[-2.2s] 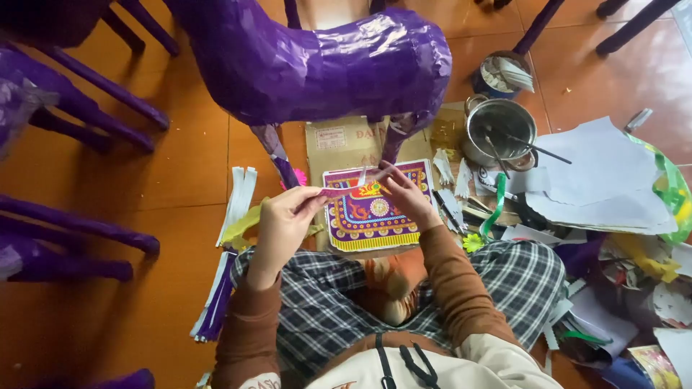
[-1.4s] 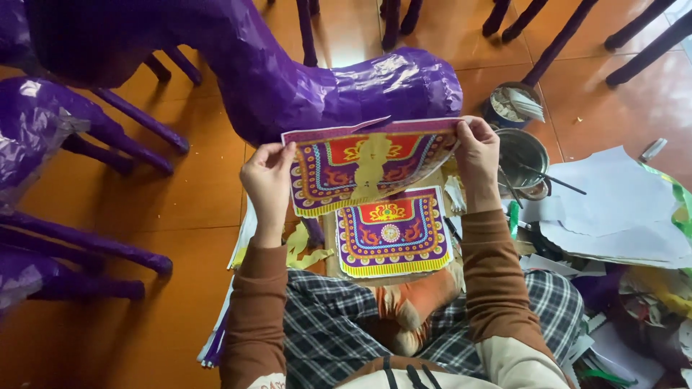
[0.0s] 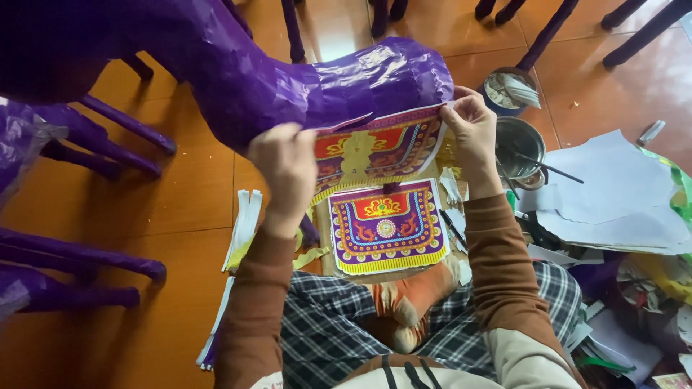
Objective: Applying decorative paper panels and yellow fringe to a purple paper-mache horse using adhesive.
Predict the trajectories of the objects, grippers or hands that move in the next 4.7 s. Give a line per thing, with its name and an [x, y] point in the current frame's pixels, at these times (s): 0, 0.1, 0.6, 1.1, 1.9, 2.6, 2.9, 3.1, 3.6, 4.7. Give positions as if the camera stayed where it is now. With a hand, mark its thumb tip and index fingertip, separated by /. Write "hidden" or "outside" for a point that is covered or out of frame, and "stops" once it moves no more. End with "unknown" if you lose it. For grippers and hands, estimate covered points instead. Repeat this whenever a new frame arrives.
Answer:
left hand: [309, 129]/[310, 133] [335, 117]/[346, 116] [371, 118]/[356, 79] [376, 121]/[351, 76] [367, 112]/[353, 77] [368, 109]/[353, 75] [366, 104]/[353, 62] [300, 109]/[307, 85] [279, 134]/[176, 94] [277, 168]/[276, 174]
right hand: [434, 110]/[445, 115] [435, 110]/[446, 113] [439, 106]/[450, 115] [440, 104]/[452, 112] [468, 87]/[468, 88] [385, 130]/[374, 116] [400, 132]/[386, 110] [428, 138]/[428, 122] [447, 99]/[465, 67] [422, 162]/[424, 154]

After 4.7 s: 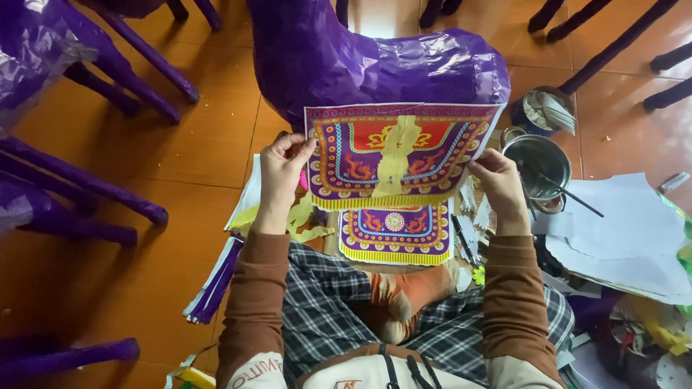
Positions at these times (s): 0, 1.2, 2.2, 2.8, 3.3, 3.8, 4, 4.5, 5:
white paper fringe strip: hidden hidden hidden hidden hidden [268, 168] [232, 142] [226, 97] [272, 14]
left hand: [317, 139]/[314, 145] [334, 200]/[317, 180] [331, 202]/[314, 181] [268, 177]/[268, 173] [263, 157]/[256, 157] [242, 149]/[242, 149] [198, 128]/[195, 119] [140, 94]/[136, 84] outside
right hand: [461, 164]/[465, 157] [504, 99]/[521, 69] [461, 181]/[465, 179] [402, 226]/[409, 228] [402, 219]/[407, 221] [403, 221]/[407, 222] [404, 223]/[410, 224] [409, 229]/[412, 232] [410, 229]/[411, 235]

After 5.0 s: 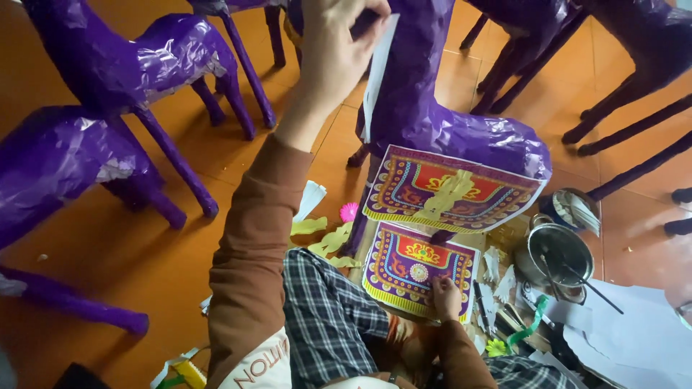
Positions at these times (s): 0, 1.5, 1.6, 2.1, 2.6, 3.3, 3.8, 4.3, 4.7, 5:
white paper fringe strip: [377, 73] [364, 119] stops
small colorful feathered paper cutout: hidden hidden hidden hidden hidden [492, 305] [479, 301] [454, 301] [428, 297] [434, 292]
left hand: [388, 12]/[381, 18] [377, 8]/[369, 18] [362, 72]/[369, 74] [398, 297]/[402, 290] [403, 300]/[401, 298] [411, 301]/[415, 298] [487, 298]/[476, 287] [456, 301]/[459, 296] [432, 299]/[432, 293] [433, 293]/[435, 286]
right hand: [435, 277]/[434, 284] [436, 277]/[436, 281] [436, 275]/[436, 282] [469, 294]/[471, 294] [538, 329]/[540, 328] [496, 304]/[496, 304] [486, 306]/[485, 305] [495, 298]/[494, 300] [514, 280]/[511, 282] [540, 282]/[554, 271]

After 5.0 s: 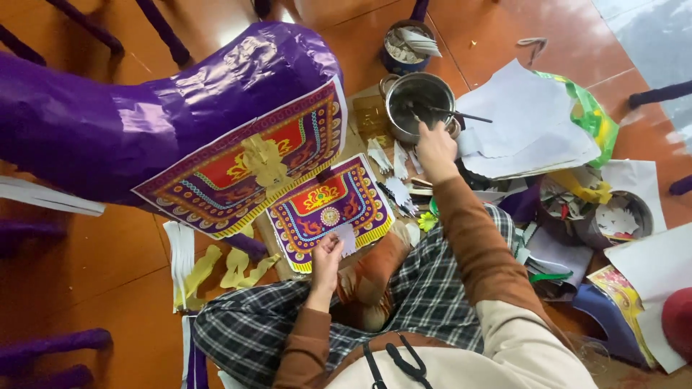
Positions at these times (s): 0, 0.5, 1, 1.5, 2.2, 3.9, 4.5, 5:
small colorful feathered paper cutout: [344, 239] [330, 231] [310, 222] [306, 225] [305, 236] hidden hidden hidden
thin dark glue brush: [418, 119] [402, 139] [383, 211] [354, 246] [431, 128] hidden hidden hidden
left hand: [344, 240]/[341, 232] [327, 235]/[324, 227] [311, 228]/[297, 215] [316, 239]/[299, 215] [316, 247]/[297, 214] unknown
right hand: [420, 147]/[423, 128] [413, 167]/[413, 156] [390, 230]/[385, 218] [384, 262]/[372, 253] [434, 140]/[438, 128] unknown

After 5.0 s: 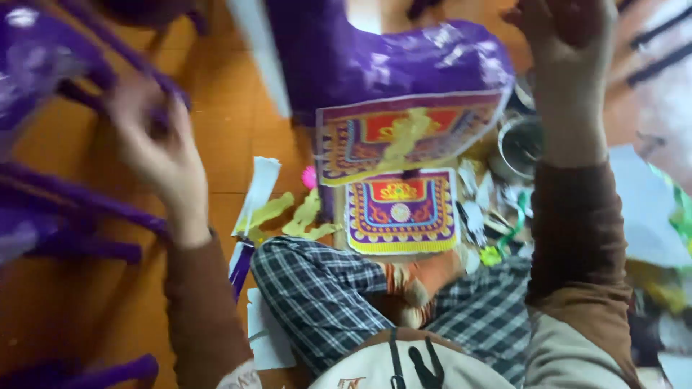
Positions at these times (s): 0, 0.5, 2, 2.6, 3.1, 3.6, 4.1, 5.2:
purple paper-mache horse: [389, 67] [389, 67] [389, 67] [389, 67] [370, 71] [367, 73] [349, 79] [364, 79]
thin dark glue brush: hidden [537, 157] outside outside outside outside outside [383, 34]
left hand: [187, 101]/[143, 81] [347, 197]/[329, 183] [333, 196]/[323, 187] [330, 196]/[322, 188] [336, 200]/[320, 189] [339, 199]/[323, 195] stops
right hand: [517, 9]/outside [537, 175]/[538, 170] outside outside outside [431, 46]/[406, 2] [396, 70]/[370, 26] [426, 99]/[417, 73]

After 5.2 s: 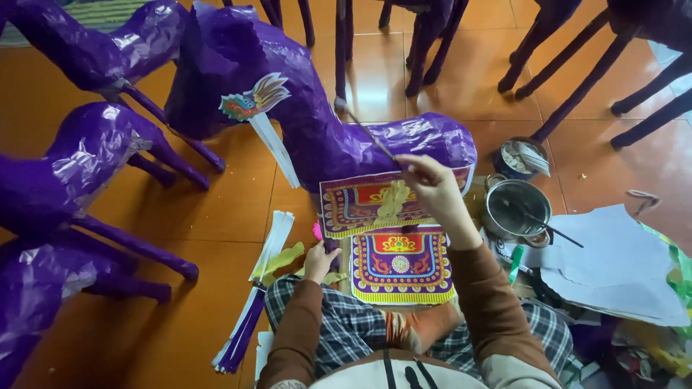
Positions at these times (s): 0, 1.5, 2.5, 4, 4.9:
purple paper-mache horse: [368, 151] [376, 155] [382, 142] stops
thin dark glue brush: [368, 134] [349, 159] [511, 250] [519, 247] [519, 247]
yellow paper fringe strip: hidden outside outside outside [339, 276]
left hand: [344, 249]/[332, 248] [342, 256]/[331, 249] [244, 356]/[246, 356] outside [340, 263]/[337, 264]
right hand: [401, 177]/[393, 160] [393, 198]/[377, 180] [487, 230]/[487, 227] [395, 290]/[394, 289] [359, 286]/[348, 284]

